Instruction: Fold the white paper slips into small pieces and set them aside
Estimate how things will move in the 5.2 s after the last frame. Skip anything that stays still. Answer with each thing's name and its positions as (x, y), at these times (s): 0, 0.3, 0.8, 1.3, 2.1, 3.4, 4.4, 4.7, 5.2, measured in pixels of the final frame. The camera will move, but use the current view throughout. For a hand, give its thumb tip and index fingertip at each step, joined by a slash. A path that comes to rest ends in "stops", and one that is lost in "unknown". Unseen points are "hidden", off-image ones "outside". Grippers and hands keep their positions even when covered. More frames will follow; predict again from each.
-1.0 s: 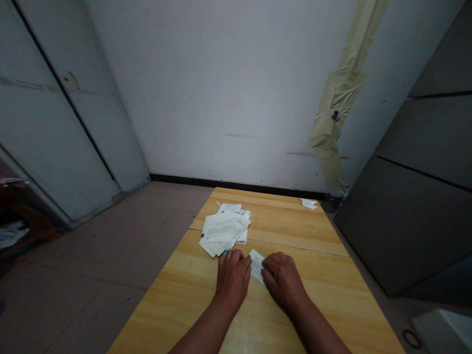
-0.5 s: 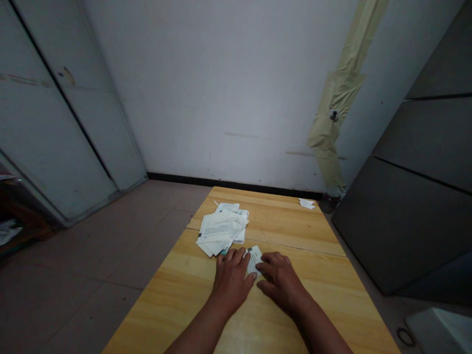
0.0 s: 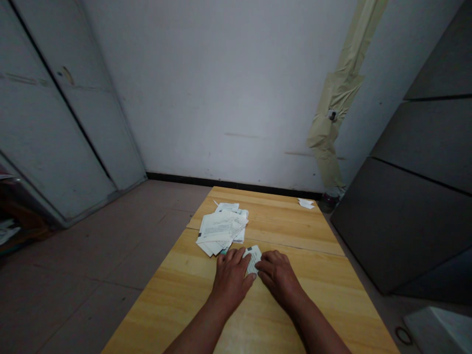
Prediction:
left hand: (252, 273)/(253, 257) (251, 268)/(254, 260) (249, 271)/(250, 274) (247, 270)/(251, 272) (247, 270)/(255, 271) stops
right hand: (260, 272)/(256, 271) (257, 276)/(254, 270) (261, 266)/(256, 270) (261, 269)/(255, 272) (264, 259)/(259, 252) (262, 257)/(258, 252) (266, 267)/(261, 248) (275, 268)/(266, 247) (264, 266)/(260, 248)

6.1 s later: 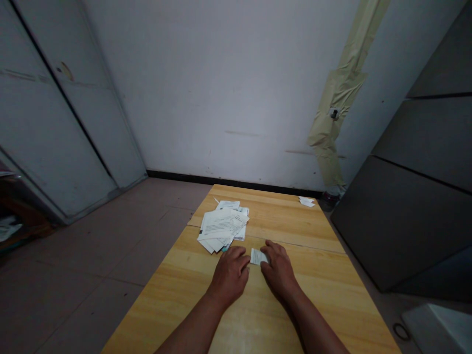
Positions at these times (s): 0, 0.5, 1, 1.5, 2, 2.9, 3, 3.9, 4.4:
right hand: (267, 264)/(259, 251) (270, 265)/(264, 260) (267, 265)/(261, 265) (260, 265)/(257, 270) (263, 255)/(261, 259) (262, 251)/(261, 255) (262, 251)/(261, 255) (266, 255)/(262, 253) (267, 259)/(262, 252)

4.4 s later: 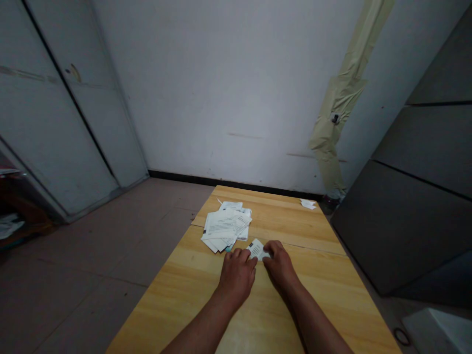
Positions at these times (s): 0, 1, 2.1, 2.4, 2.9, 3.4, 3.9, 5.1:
left hand: (252, 269)/(258, 262) (242, 265)/(257, 258) (255, 261)/(255, 266) (255, 260)/(254, 263) (255, 260)/(255, 262) (254, 261)/(254, 262) (249, 259)/(254, 259) (244, 274)/(250, 270)
right hand: (269, 260)/(265, 253) (270, 266)/(259, 260) (275, 271)/(261, 260) (275, 272)/(261, 260) (266, 265)/(261, 259) (268, 268)/(261, 258) (266, 267)/(254, 263) (258, 262)/(258, 264)

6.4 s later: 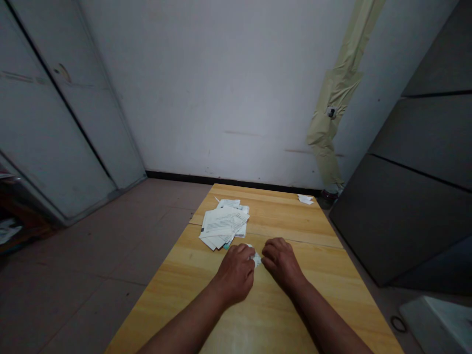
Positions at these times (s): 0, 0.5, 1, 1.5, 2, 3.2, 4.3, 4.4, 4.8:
left hand: (251, 271)/(254, 275) (252, 268)/(257, 274) (255, 270)/(260, 265) (248, 270)/(259, 265) (253, 272)/(260, 265) (255, 264)/(259, 266) (252, 263)/(260, 265) (252, 262)/(259, 266) (250, 259)/(252, 263)
right hand: (266, 256)/(264, 259) (269, 258)/(264, 261) (265, 273)/(261, 270) (266, 276)/(262, 267) (268, 272)/(264, 265) (264, 267)/(265, 272) (268, 262)/(266, 268) (268, 260)/(268, 268) (269, 258)/(270, 265)

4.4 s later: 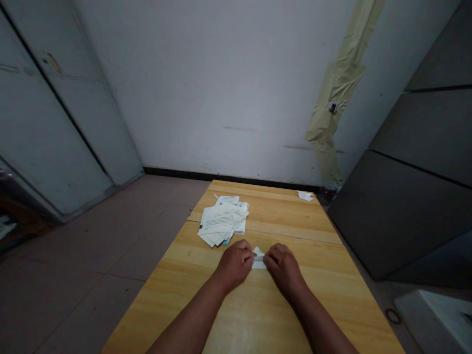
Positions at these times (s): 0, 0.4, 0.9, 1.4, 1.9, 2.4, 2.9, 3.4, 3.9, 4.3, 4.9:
left hand: (251, 259)/(258, 262) (249, 255)/(251, 260) (246, 254)/(247, 258) (243, 256)/(245, 255) (257, 260)/(255, 267) (260, 261)/(260, 263) (250, 266)/(252, 272) (250, 266)/(253, 271) (256, 263)/(253, 268) (258, 256)/(263, 254) (257, 258)/(264, 249)
right hand: (267, 256)/(267, 264) (268, 254)/(269, 261) (268, 254)/(270, 260) (270, 255)/(271, 260) (273, 258)/(271, 255) (269, 254)/(265, 253) (271, 260)/(265, 258) (266, 258)/(264, 255) (278, 258)/(271, 252) stops

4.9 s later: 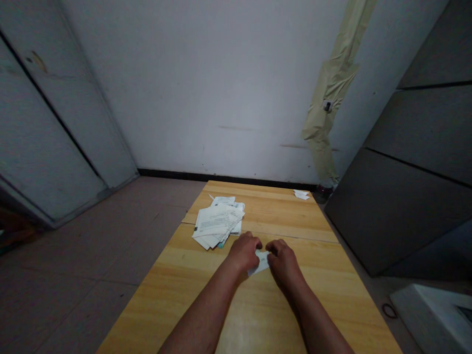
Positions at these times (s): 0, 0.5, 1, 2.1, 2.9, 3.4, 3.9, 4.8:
white printed paper slip: (262, 262) (258, 245) (260, 245) (259, 253) (260, 252) (260, 251) (264, 253) (260, 252)
left hand: (253, 259)/(260, 250) (257, 242)/(252, 242) unknown
right hand: (274, 258)/(267, 252) (269, 248)/(268, 237) (272, 250)/(267, 253) (271, 253)/(272, 262) (273, 253)/(271, 257) (274, 252)/(272, 258) (277, 255)/(275, 257) (273, 260)/(266, 254)

